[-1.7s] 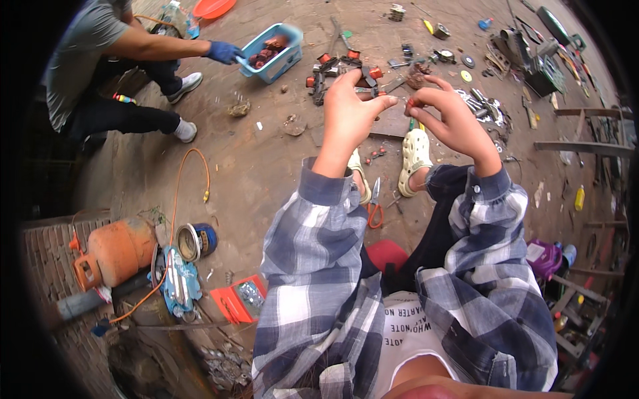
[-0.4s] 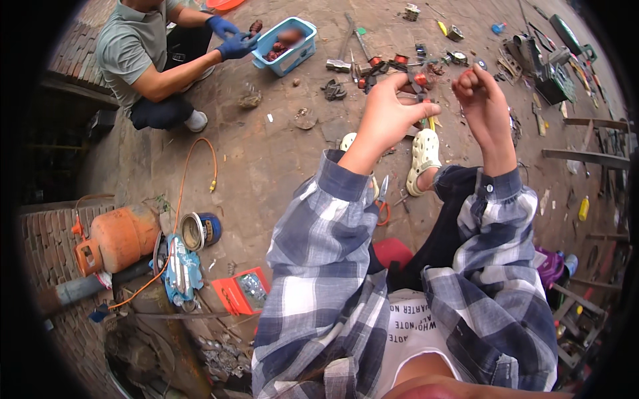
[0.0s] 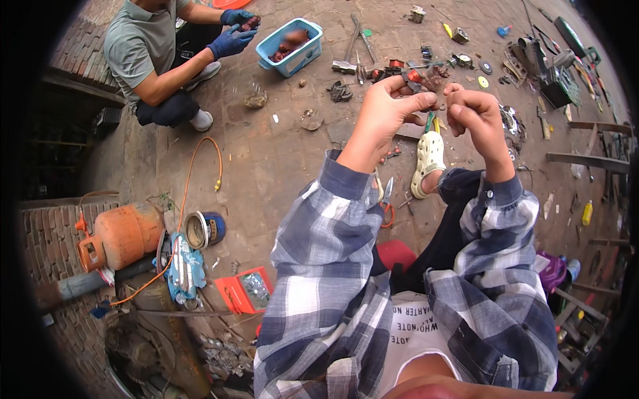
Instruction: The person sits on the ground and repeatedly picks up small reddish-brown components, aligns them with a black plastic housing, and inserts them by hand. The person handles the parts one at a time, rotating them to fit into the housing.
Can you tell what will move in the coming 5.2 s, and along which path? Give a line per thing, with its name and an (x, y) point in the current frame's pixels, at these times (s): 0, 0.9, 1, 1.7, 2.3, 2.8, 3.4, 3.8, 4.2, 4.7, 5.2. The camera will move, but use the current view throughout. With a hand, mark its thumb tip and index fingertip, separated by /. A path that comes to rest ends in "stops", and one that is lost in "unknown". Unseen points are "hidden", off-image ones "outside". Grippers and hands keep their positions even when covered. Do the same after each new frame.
black segmented stator with copper coils: (407, 76) (386, 66) (386, 65) (417, 71) (423, 78) (404, 72) (386, 65) (421, 74) (397, 62) (424, 79) (390, 68)
small bundle of copper wire: (450, 98) (449, 95) (447, 94) (443, 63) (462, 76) (473, 79) (439, 102) (461, 63) (430, 83) (472, 74) (451, 90)
left hand: (432, 97)/(426, 87) (421, 101)/(407, 82) (417, 101)/(403, 82) (440, 111)/(426, 91) (439, 122)/(424, 94) (425, 115)/(407, 91) (417, 106)/(397, 85) (435, 120)/(424, 92) (421, 102)/(406, 80) (435, 123)/(426, 96) (412, 110)/(391, 87)
right hand: (453, 106)/(458, 122) (443, 93)/(451, 101) (441, 96)/(446, 109) (443, 82)/(442, 64) (470, 73)/(458, 75) (488, 82)/(476, 86) (434, 107)/(437, 114) (473, 77)/(451, 57) (430, 95)/(427, 81) (459, 79)/(463, 80) (461, 97)/(447, 99)

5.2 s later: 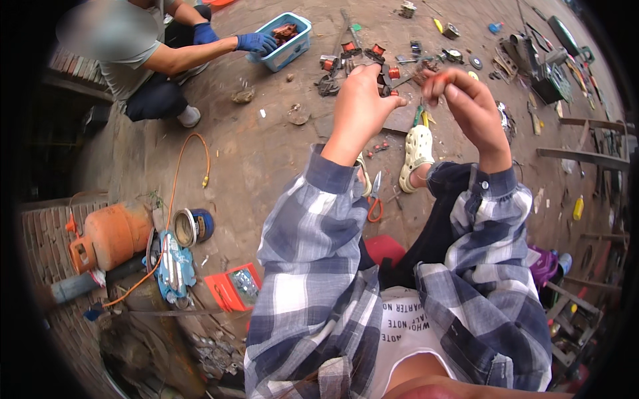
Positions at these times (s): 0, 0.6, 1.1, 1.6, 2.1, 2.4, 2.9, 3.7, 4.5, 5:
black segmented stator with copper coils: (376, 60) (370, 57) (385, 57) (388, 62) (383, 64) (382, 58) (397, 62) (398, 64) (392, 63) (406, 79)
small bundle of copper wire: (438, 81) (427, 94) (417, 70) (445, 65) (449, 53) (423, 87) (434, 56) (436, 70) (429, 88) (443, 98)
left hand: (399, 102)/(377, 80) (395, 99)/(374, 72) (407, 102)/(392, 75) (408, 107)/(392, 81) (402, 108)/(383, 80) (409, 103)/(389, 80) (410, 109)/(398, 79) (414, 109)/(399, 81) (424, 105)/(406, 89) (419, 93)/(419, 90)
right hand: (449, 88)/(435, 90) (416, 102)/(425, 104) (419, 87)/(414, 69) (437, 72)/(439, 70) (449, 75)/(434, 55) (422, 95)/(420, 85) (435, 73)/(421, 56) (447, 65)/(426, 61) (436, 77)/(435, 97) (448, 90)/(441, 104)

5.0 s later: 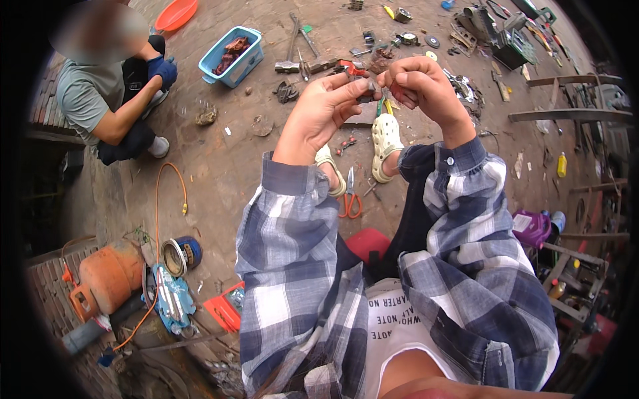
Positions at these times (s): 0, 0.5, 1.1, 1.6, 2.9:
black segmented stator with copper coils: (351, 72) (342, 57) (340, 55) (345, 58) (311, 55)
small bundle of copper wire: (391, 84) (393, 41) (382, 37) (379, 54) (377, 79)
left hand: (367, 83)/(367, 80) (374, 93)/(362, 69) (368, 98)/(347, 72) (364, 99)/(344, 72) (346, 84)/(327, 67)
right hand: (396, 74)/(391, 90) (393, 48)/(387, 42) (388, 53)/(372, 40) (408, 37)/(368, 55) (367, 81)/(373, 96)

